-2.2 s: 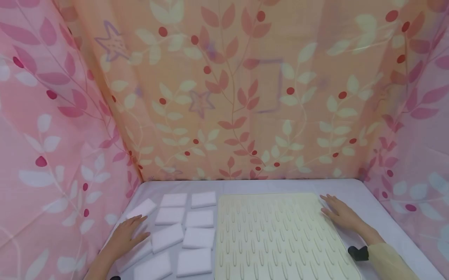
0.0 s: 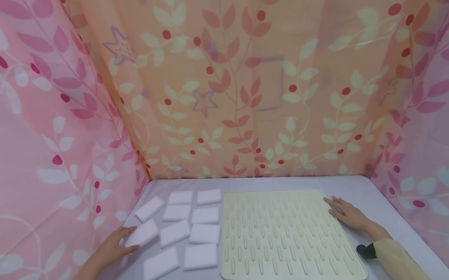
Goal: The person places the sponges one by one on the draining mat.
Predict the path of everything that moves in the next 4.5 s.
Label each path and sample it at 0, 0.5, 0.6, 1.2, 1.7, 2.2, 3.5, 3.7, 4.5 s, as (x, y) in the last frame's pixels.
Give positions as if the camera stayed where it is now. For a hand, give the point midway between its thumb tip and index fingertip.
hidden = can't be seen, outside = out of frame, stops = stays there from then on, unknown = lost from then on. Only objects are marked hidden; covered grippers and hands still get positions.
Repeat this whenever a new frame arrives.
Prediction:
white rectangular sponge: (142, 236) (157, 221) (161, 219) (187, 210) (202, 205) (216, 202) (237, 198) stops
left hand: (135, 240) (151, 226) (156, 223) (182, 214) (198, 208) (211, 204) (232, 200) (232, 200) (226, 198)

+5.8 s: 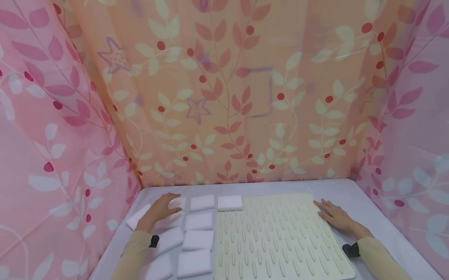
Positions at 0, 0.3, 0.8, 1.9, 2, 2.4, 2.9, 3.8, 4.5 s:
white rectangular sponge: (138, 217) (138, 217) (138, 217) (143, 211) (144, 210) (151, 204) (170, 204) (202, 204) (220, 211)
left hand: (178, 203) (167, 207) (151, 214) (137, 216) (138, 215) (145, 208) (164, 205) (195, 207) (215, 213)

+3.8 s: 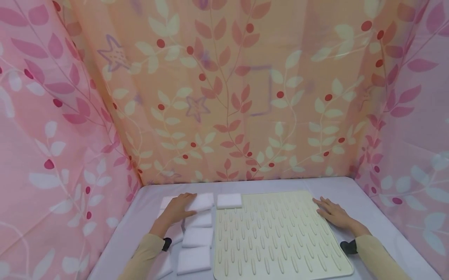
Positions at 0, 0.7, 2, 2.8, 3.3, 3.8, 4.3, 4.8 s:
white rectangular sponge: (201, 202) (219, 209) (230, 216) stops
left hand: (195, 205) (215, 211) (226, 217) (204, 213) (186, 206) (175, 203) stops

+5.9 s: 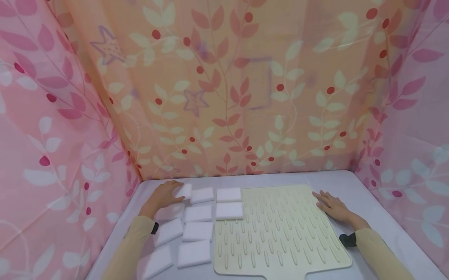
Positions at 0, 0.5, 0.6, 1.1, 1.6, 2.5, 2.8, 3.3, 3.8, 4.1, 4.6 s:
white rectangular sponge: (180, 191) (188, 195) (190, 196) (201, 202) (212, 211) (227, 226) (229, 228) stops
left hand: (182, 192) (190, 196) (192, 197) (202, 203) (214, 212) (231, 226) (233, 229) (235, 231) (236, 232) (236, 232) (227, 222)

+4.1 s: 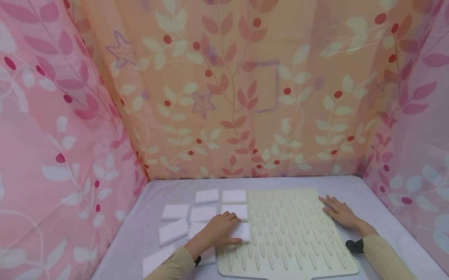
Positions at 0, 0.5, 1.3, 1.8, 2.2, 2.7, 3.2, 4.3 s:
left hand: (241, 233) (232, 223) (212, 201) (207, 197) (205, 195) (204, 198) (201, 197) (206, 202)

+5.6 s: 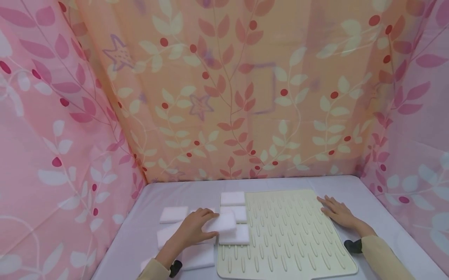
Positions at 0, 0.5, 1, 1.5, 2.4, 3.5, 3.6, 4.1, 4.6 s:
white rectangular sponge: (222, 223) (225, 233) (228, 244) (234, 256) stops
left hand: (217, 226) (222, 236) (225, 247) (231, 258) (229, 260) (202, 260) (201, 261) (195, 259) (193, 259)

